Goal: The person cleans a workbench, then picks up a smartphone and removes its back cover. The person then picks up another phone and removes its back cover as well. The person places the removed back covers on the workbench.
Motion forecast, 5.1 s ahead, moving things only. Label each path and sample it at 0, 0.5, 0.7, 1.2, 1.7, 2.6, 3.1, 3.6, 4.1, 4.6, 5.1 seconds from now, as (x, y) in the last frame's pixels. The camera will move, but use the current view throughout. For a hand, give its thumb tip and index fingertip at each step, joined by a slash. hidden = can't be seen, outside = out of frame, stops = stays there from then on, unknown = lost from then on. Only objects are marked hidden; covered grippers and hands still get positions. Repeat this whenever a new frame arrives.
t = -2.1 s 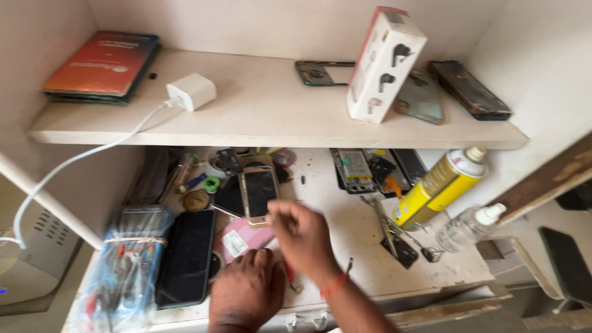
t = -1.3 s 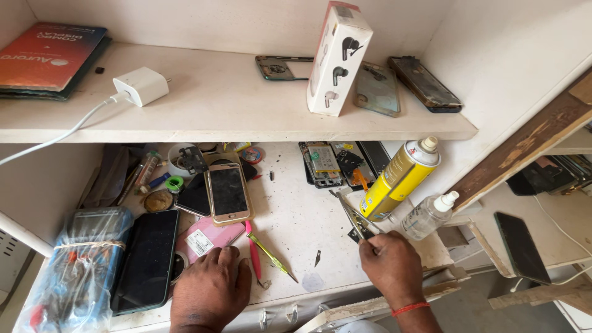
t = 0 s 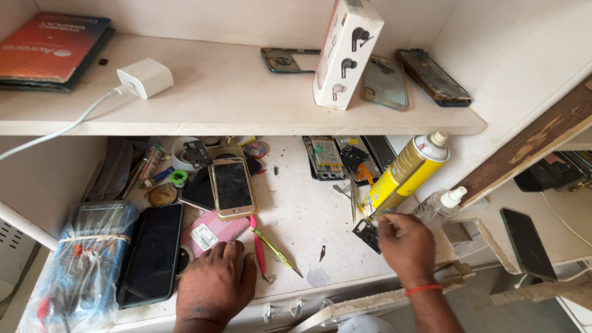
small black plastic phone plate: (366, 235) (378, 235) (379, 235) (318, 229) (308, 218) (296, 214) (294, 214) (286, 173) (280, 152) stops
left hand: (248, 259)/(239, 252) (258, 259)/(249, 255) (259, 255)/(251, 250) (256, 255)/(247, 249) (255, 253)/(245, 246) (253, 249)/(244, 243) (242, 246)/(231, 242) (239, 244)/(229, 241) (234, 239)/(224, 237) (239, 240)/(229, 235) (234, 234)/(223, 233)
right hand: (379, 220)/(380, 217) (376, 251)/(396, 239) (383, 244)/(392, 236) (332, 235)/(334, 228) (355, 219)/(354, 218) (305, 206)/(304, 207) (298, 214)/(304, 204) (283, 183)/(298, 179) (281, 190)/(281, 190) (290, 200)/(283, 196) (280, 142)/(277, 142)

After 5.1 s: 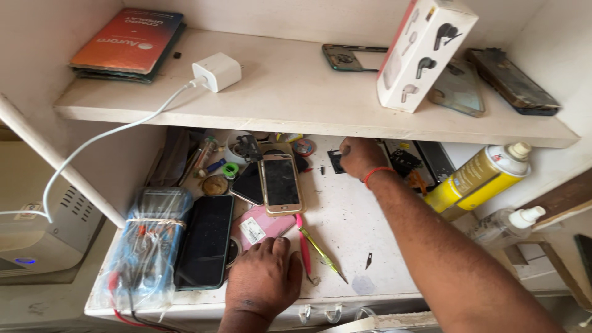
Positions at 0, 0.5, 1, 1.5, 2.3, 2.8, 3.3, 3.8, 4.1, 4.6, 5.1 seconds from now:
pink toothbrush: (304, 247) (304, 247) (304, 247) (304, 247) (296, 241) (296, 209) stops
yellow-green screwdriver: (324, 255) (324, 255) (324, 255) (324, 255) (280, 234) (275, 233) (261, 228) stops
small dark craft blade: (368, 261) (368, 261) (368, 261) (368, 261) (368, 261) (402, 243) (408, 243) stops
left hand: (294, 256)/(282, 253) (290, 261)/(279, 256) (294, 256)/(284, 247) (291, 245)/(282, 237) (303, 253)/(295, 232) (298, 266)/(299, 238) (289, 254)/(293, 234) (284, 259)/(288, 237) stops
right hand: (346, 152)/(342, 151) (339, 251)/(337, 247) (347, 196)/(342, 196) (336, 170)/(332, 166) (330, 265)/(330, 255) (404, 268)/(410, 248) (327, 272)/(337, 219) (338, 276)/(354, 223) outside/(318, 266) (313, 299)/(316, 222) (323, 327)/(305, 293)

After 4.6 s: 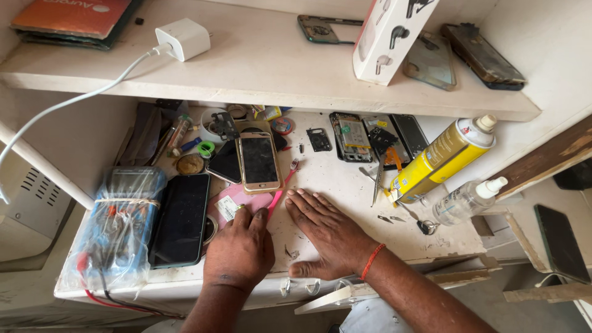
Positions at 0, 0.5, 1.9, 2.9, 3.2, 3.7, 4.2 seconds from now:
pink toothbrush: (280, 190) (282, 191) (271, 195) (255, 208) (258, 203) (257, 199) (251, 204)
yellow-green screwdriver: (243, 209) (242, 210) (231, 204) (221, 205) (223, 201) (223, 200) (217, 206)
left hand: (262, 232)/(263, 211) (270, 233)/(263, 211) (259, 219)/(245, 220) (255, 223)/(241, 227) (257, 215)/(243, 220) (255, 211)/(242, 219) (250, 220)/(236, 229)
right hand: (289, 275)/(292, 200) (299, 301)/(280, 270) (293, 176)/(294, 179) (306, 207)/(318, 169) (308, 264)/(292, 212) (288, 242)/(282, 184) (314, 278)/(307, 207)

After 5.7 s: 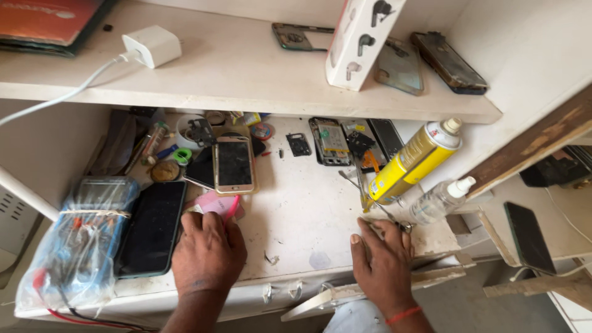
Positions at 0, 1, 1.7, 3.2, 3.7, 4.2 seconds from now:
small flat silver phone part: hidden hidden (354, 222) (155, 187) stops
right hand: (352, 243)/(358, 224) (341, 215)/(361, 202) (349, 222)/(353, 217) (296, 178)/(288, 171) (324, 229)/(345, 198) (327, 196)/(334, 178)

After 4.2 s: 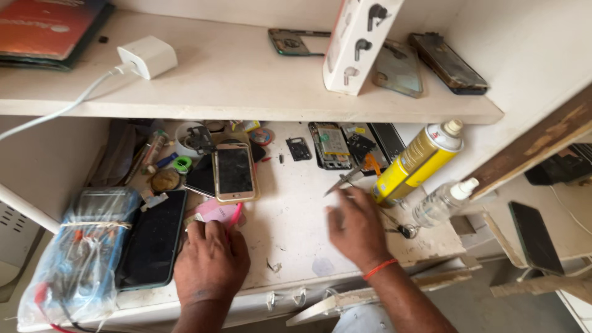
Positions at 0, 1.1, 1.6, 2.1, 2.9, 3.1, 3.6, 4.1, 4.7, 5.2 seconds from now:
metal tweezers: (341, 182) (341, 182) (341, 182) (341, 182) (341, 182) (341, 182) (334, 189) (272, 222) (254, 226) (254, 226)
double-ended metal spudger: (377, 207) (377, 207) (377, 207) (377, 207) (377, 207) (377, 207) (377, 207) (377, 207) (344, 213) (299, 216)
left hand: (234, 230)/(220, 239) (233, 230)/(218, 240) (262, 242)/(234, 219) (241, 250)/(239, 235) (245, 244)/(235, 230) (246, 242)/(234, 232) stops
right hand: (330, 209)/(337, 189) (356, 189)/(351, 181) (286, 226)/(283, 220) (253, 248)/(253, 240) (311, 219)/(310, 225) (315, 206)/(327, 224) (321, 210)/(325, 206) (275, 242)/(273, 233) (346, 217)/(348, 217) (305, 207)/(307, 208)

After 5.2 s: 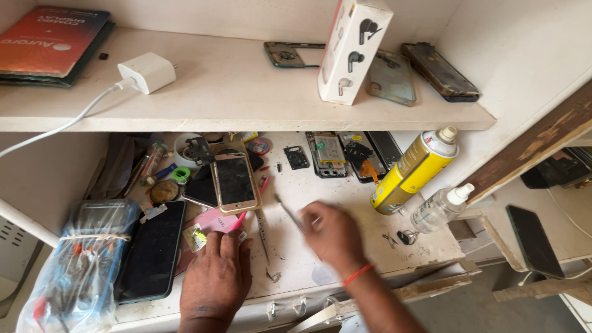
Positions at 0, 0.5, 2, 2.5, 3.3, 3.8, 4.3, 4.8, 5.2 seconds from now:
double-ended metal spudger: (299, 223) (280, 223) stops
left hand: (248, 246)/(233, 242) (246, 247)/(231, 241) (246, 261)/(230, 250) (254, 258)/(233, 259) (253, 260)/(240, 254) (257, 264)/(239, 242) (261, 256)/(244, 258) stops
right hand: (305, 214)/(306, 214) (349, 183)/(348, 171) (252, 259)/(244, 246) (257, 251)/(243, 250) (262, 252)/(251, 251) (263, 250)/(256, 250) (262, 246)/(264, 239) (256, 252)/(254, 240) (257, 254)/(253, 243)

